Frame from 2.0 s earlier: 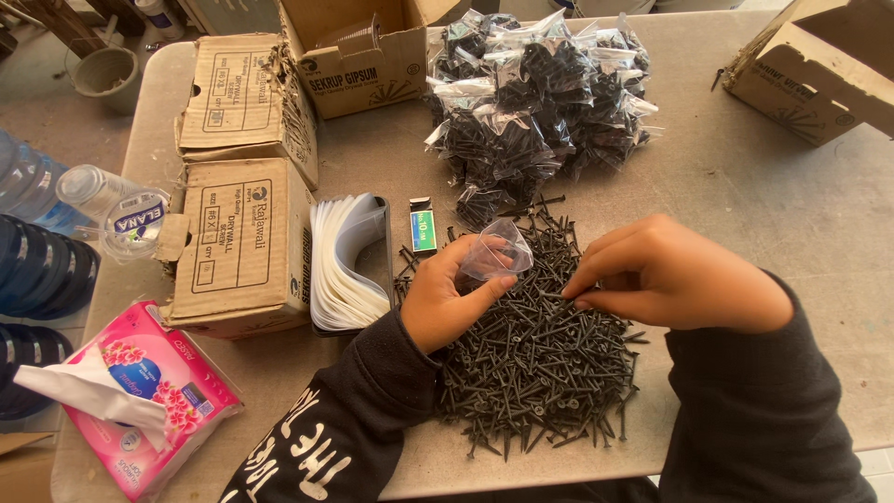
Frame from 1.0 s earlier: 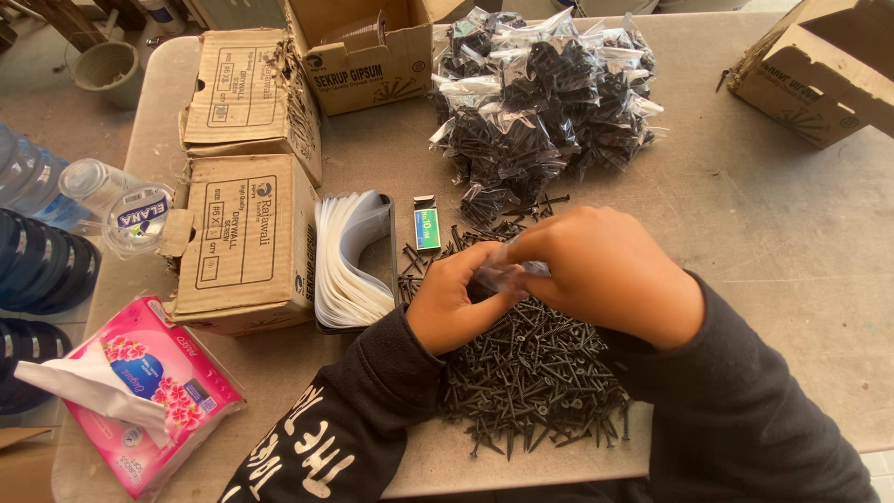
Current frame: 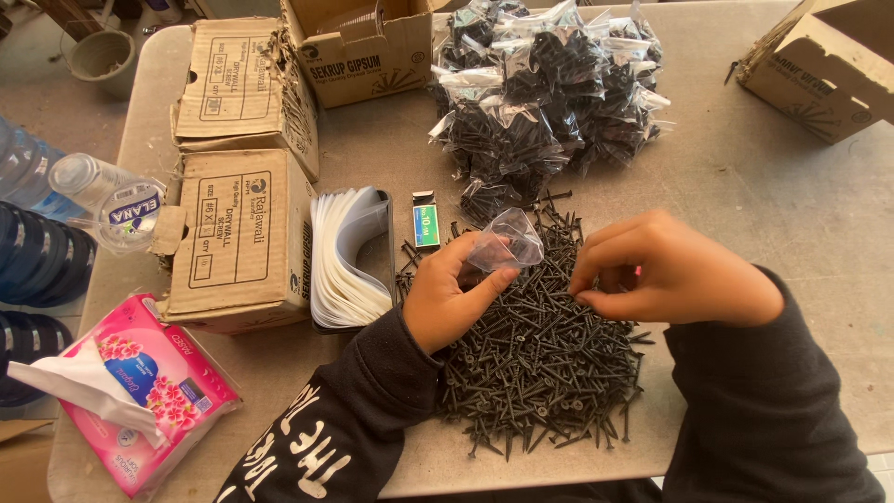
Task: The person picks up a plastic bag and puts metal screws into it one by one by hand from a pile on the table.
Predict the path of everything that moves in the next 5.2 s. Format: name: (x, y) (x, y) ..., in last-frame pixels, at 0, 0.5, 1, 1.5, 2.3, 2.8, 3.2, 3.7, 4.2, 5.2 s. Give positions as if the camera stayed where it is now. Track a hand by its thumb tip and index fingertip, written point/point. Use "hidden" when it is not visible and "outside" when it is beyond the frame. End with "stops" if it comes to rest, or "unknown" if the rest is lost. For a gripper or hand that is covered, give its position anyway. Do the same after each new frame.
small clear plastic bag: (503, 246) (505, 245) (505, 245) (505, 245) (511, 251) (508, 249) (487, 237) (498, 240) (510, 256) (488, 233)
black screw: hidden hidden (561, 299) (553, 281) (536, 241) hidden hidden hidden hidden hidden
black screw: hidden hidden hidden hidden hidden hidden hidden (567, 282) (516, 246) hidden
left hand: (514, 269)/(507, 242) (515, 269)/(508, 243) (513, 268)/(506, 243) (515, 268)/(508, 242) (519, 277)/(515, 247) (517, 275)/(514, 250) (499, 248)/(503, 238) (504, 264)/(504, 247) (515, 276)/(516, 253) (490, 252)/(491, 236)
right hand: (582, 298)/(579, 300) (540, 324)/(541, 316) (547, 315)/(554, 309) (545, 316)/(557, 306) (562, 246)/(564, 243) (543, 242)/(539, 234) (555, 310)/(542, 291) (581, 294)/(584, 290) (531, 255)/(526, 244) (545, 315)/(539, 281)

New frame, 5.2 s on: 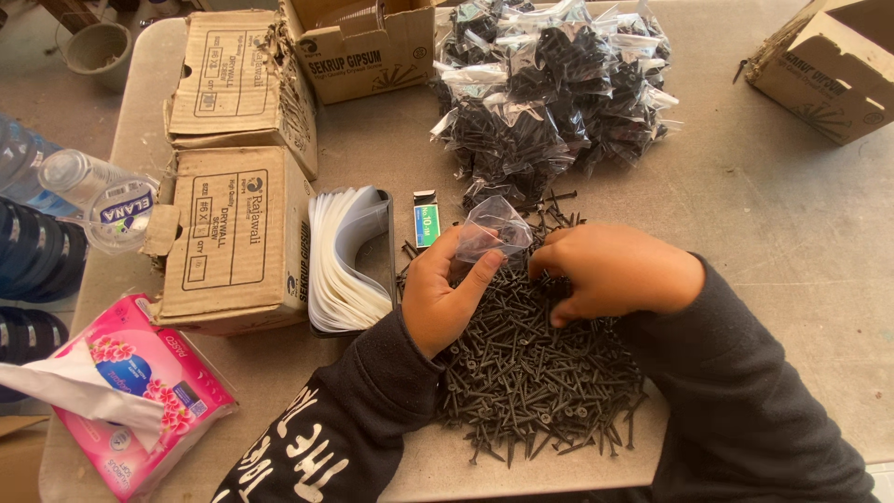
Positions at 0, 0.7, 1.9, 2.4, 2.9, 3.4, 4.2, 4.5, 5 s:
small clear plastic bag: (492, 232) (504, 241) (511, 252) (507, 256) (496, 238) (498, 240) (519, 263) (509, 259) (510, 261)
black screw: hidden (568, 279) (530, 239) hidden hidden hidden hidden hidden hidden
left hand: (494, 252)/(494, 236) (509, 264)/(507, 250) (515, 272)/(516, 252) (515, 274)/(518, 254) (497, 256)/(496, 239) (498, 250)/(501, 240) (521, 281)/(519, 259) (515, 274)/(519, 256) (522, 283)/(516, 257)
right hand: (549, 317)/(543, 281) (576, 293)/(567, 280) (545, 235)/(509, 221) (534, 255)/(541, 253) (570, 290)/(570, 282) (554, 337)/(557, 310) (551, 265)/(544, 251) (542, 273)/(530, 253) (561, 267)/(561, 261)

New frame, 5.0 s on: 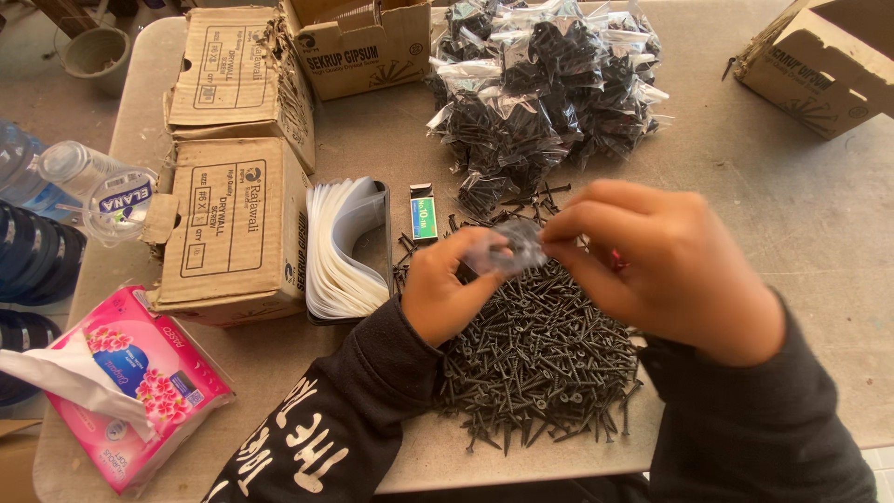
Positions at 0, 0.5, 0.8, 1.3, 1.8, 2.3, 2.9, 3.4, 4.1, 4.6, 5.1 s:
small clear plastic bag: (506, 249) (484, 229) (485, 230) (497, 241) (508, 254) (507, 251) (452, 216) (469, 222) (502, 253) (505, 257) (507, 261)
black screw: hidden hidden hidden (561, 246) (525, 239) (536, 243) hidden hidden hidden hidden hidden
left hand: (517, 270)/(511, 246) (505, 247)/(485, 226) (507, 248)/(487, 228) (508, 265)/(497, 237) (513, 270)/(508, 250) (511, 274)/(509, 247) (487, 235)/(474, 221) (495, 241)/(478, 227) (526, 278)/(511, 253) (530, 288)/(518, 253) (532, 292)/(518, 253)
right hand: (555, 249)/(555, 243) (522, 333)/(509, 297) (541, 302)/(537, 298) (567, 262)/(561, 252) (541, 238)/(535, 225) (563, 243)/(551, 213) (511, 302)/(508, 290) (531, 311)/(522, 308) (536, 230)/(526, 229) (542, 264)/(535, 270) (556, 271)/(549, 277)

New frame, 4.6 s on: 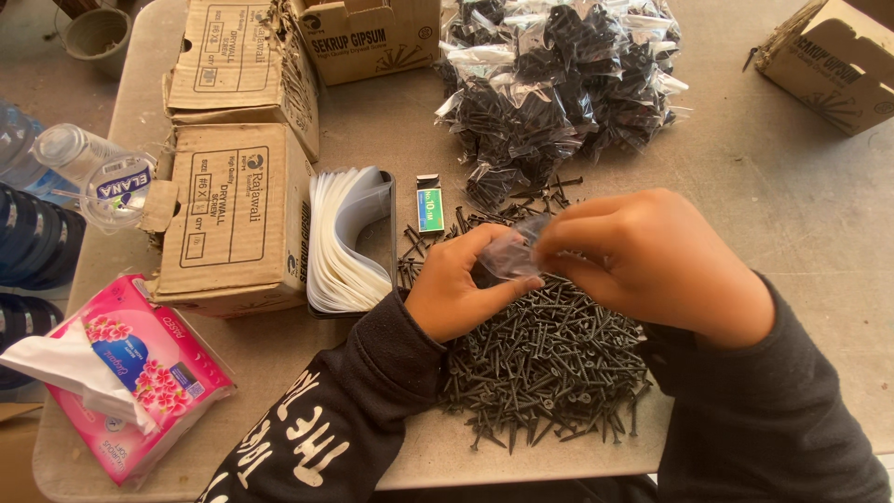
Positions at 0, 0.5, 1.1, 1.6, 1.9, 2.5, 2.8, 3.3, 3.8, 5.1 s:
small clear plastic bag: (513, 253) (515, 257) (488, 224) (490, 227) (490, 227) (509, 257) (510, 243) (500, 233) (501, 235) (516, 247)
left hand: (539, 286)/(526, 249) (541, 289)/(527, 249) (515, 248)/(500, 228) (516, 249)/(497, 223) (516, 250)/(497, 223) (535, 275)/(519, 248) (530, 273)/(520, 242) (525, 254)/(508, 228) (523, 255)/(509, 229) (531, 274)/(518, 246)
right hand: (552, 261)/(546, 267) (566, 268)/(559, 275) (587, 260)/(579, 254) (557, 296)/(564, 297) (568, 274)/(570, 274) (528, 244)/(523, 238) (574, 229)/(562, 229) (560, 312)/(555, 270) (559, 305)/(560, 279) (568, 240)/(566, 228)

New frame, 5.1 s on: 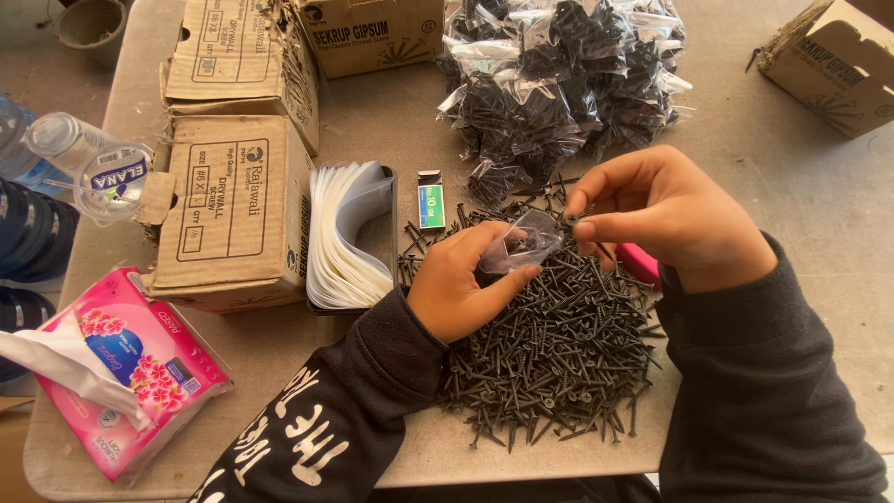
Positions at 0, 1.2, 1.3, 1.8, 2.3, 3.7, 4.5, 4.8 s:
small clear plastic bag: (520, 243) (519, 250) (520, 249) (525, 249) (509, 255) (515, 265) (491, 228) (493, 231)
black screw: (570, 221) (541, 236) (541, 237) (548, 225) (525, 246) hidden hidden hidden
left hand: (534, 271)/(522, 243) (536, 273)/(524, 246) (535, 273)/(523, 247) (538, 276)/(526, 246) (535, 274)/(527, 242) (524, 278)/(533, 242) (518, 237)/(501, 216) (519, 240)/(503, 220)
right hand: (573, 237)/(571, 225) (556, 242)/(543, 229) (558, 246)/(543, 231) (571, 233)/(556, 214) (553, 259)/(535, 236) (520, 255)/(526, 245) (553, 308)/(552, 288) (555, 322)/(550, 296)

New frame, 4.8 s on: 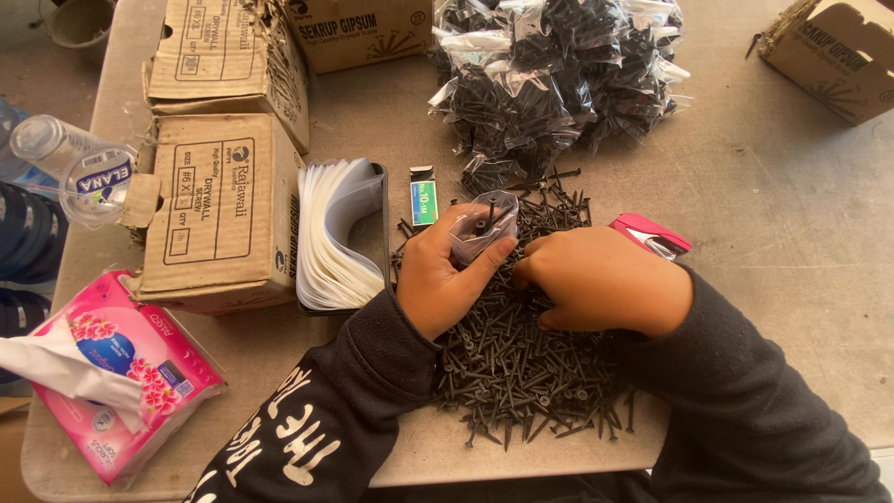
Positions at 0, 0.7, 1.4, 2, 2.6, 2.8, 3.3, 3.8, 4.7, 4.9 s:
small clear plastic bag: (483, 229) (485, 230) (500, 243) (505, 250) (487, 232) (488, 234) (499, 244) (499, 255) (519, 243) (521, 230)
black screw: hidden hidden (578, 235) (535, 215) hidden hidden hidden hidden hidden hidden
black screw: hidden hidden hidden hidden hidden hidden (560, 230) (514, 241) hidden hidden
left hand: (510, 238)/(494, 217) (513, 240)/(497, 219) (522, 262)/(507, 233) (525, 267)/(515, 235) (512, 242)/(494, 218) (510, 242)/(495, 220) (519, 260)/(506, 231) (527, 270)/(524, 238) (513, 225)/(505, 242) (512, 228)/(510, 241)
right hand: (549, 320)/(544, 294) (551, 305)/(552, 302) (578, 259)/(583, 241) (553, 238)/(560, 215) (568, 275)/(572, 266) (564, 278)/(571, 270) (581, 243)/(581, 236) (546, 282)/(530, 249) (597, 249)/(579, 256) (612, 226)/(566, 234)

